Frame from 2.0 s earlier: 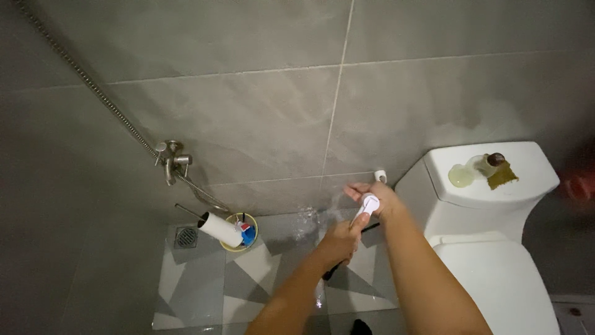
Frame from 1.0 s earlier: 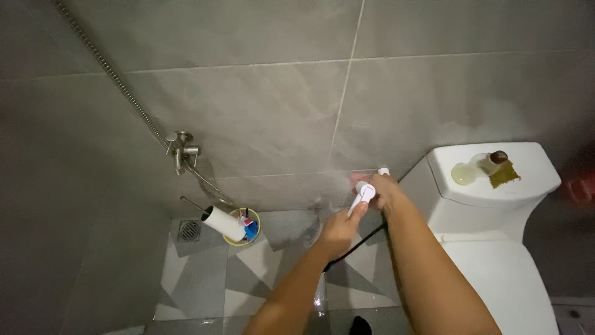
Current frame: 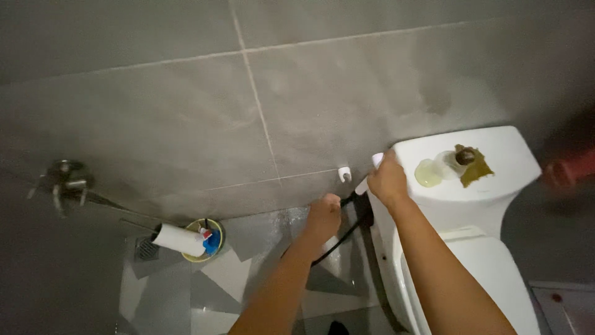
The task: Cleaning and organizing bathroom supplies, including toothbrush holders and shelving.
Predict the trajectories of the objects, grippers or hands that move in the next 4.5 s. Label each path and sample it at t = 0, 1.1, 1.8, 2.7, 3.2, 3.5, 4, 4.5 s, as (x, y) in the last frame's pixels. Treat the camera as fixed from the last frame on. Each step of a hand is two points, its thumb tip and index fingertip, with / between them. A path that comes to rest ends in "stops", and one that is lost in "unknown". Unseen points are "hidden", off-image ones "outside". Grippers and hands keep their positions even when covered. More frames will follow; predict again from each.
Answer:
white bidet sprayer: (372, 171) (370, 175) hidden hidden hidden hidden hidden (574, 230)
left hand: (338, 203)/(336, 205) (367, 193)/(365, 191) outside unknown
right hand: (372, 171)/(385, 154) (378, 173)/(383, 153) outside unknown

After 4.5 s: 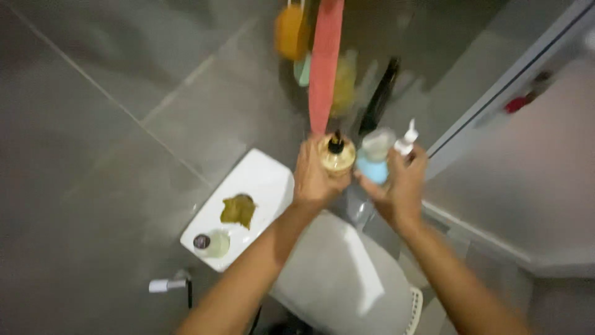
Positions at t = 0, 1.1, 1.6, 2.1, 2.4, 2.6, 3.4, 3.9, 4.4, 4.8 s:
amber bottle with black pump: (337, 156) (333, 206) (354, 192) stops
light blue pump bottle: (374, 163) (355, 210) (379, 197) stops
clear bottle with white pump: (403, 154) (379, 216) (398, 208) stops
orange bottle with yellow cap: hidden hidden hidden hidden hidden hidden hidden (392, 55) (360, 199) (359, 208)
blue tube: hidden hidden hidden hidden hidden hidden hidden (488, 126) (387, 210) (380, 212)
green tube: outside outside outside outside outside outside hidden (477, 106) (398, 231) (394, 221)
left hand: (350, 169)/(328, 139) (344, 220)/(328, 191) (371, 163)/(375, 109) outside outside outside outside (435, 97)/(418, 85) (380, 224)/(375, 218) (375, 229)/(372, 219)
right hand: (359, 175)/(388, 149) (352, 226)/(372, 201) (389, 165)/(426, 126) outside outside outside unknown

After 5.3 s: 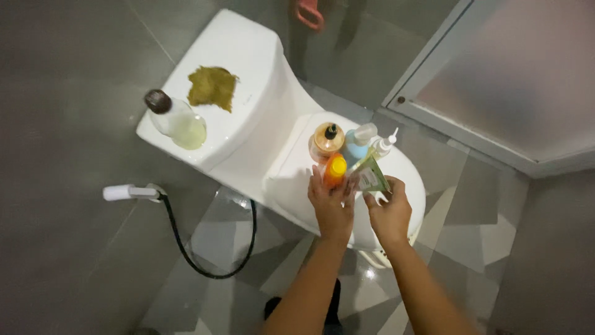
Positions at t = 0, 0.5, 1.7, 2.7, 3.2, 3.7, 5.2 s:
white bidet sprayer: (126, 193) (126, 193) (126, 193) (126, 193) (126, 193) (42, 222) hidden
green tube: (370, 176) (369, 191) (377, 168) stops
green-yellow scouring pad: (212, 87) (212, 87) (212, 87) (154, 107) (129, 116) (31, 204) hidden
left hand: (351, 191)/(346, 176) (343, 215)/(345, 213) (359, 192)/(357, 193) (162, 122)/(157, 109) (85, 145)/(83, 130) (106, 202)/(91, 195) unknown
right hand: (366, 195)/(383, 180) (378, 204)/(387, 194) (358, 191)/(367, 182) (207, 121)/(192, 124) (153, 97)/(153, 94) (76, 192)/(63, 178) unknown

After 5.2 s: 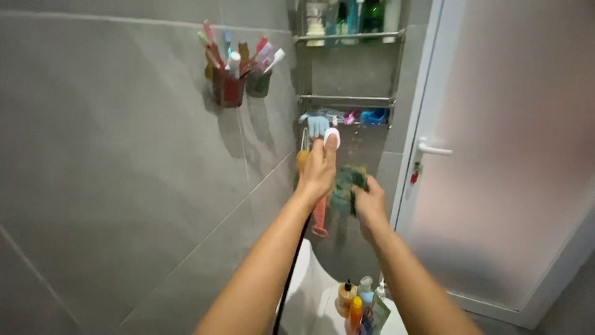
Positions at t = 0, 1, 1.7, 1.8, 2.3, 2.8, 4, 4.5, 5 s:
white bidet sprayer: (331, 144) (396, 90) (386, 83) (385, 83) (367, 87) (365, 86) (362, 87) (373, 88) (377, 89)
green-yellow scouring pad: (348, 189) (393, 143) (418, 77) (412, 83) (388, 110) (401, 107) hidden (412, 99) (411, 111)
left hand: (334, 138)/(328, 153) (391, 82)/(393, 98) (381, 76)/(381, 99) (379, 76)/(379, 99) (362, 82)/(363, 104) (360, 81)/(361, 102) (357, 82)/(359, 103) (368, 82)/(369, 106) (373, 83)/(374, 105)
right hand: (353, 187)/(350, 175) (397, 143)/(391, 136) (427, 82)/(420, 73) (423, 85)/(416, 81) (377, 125)/(381, 130) (369, 122)/(372, 129) (363, 111)/(366, 117) (382, 115)/(384, 122) (411, 113)/(419, 117)

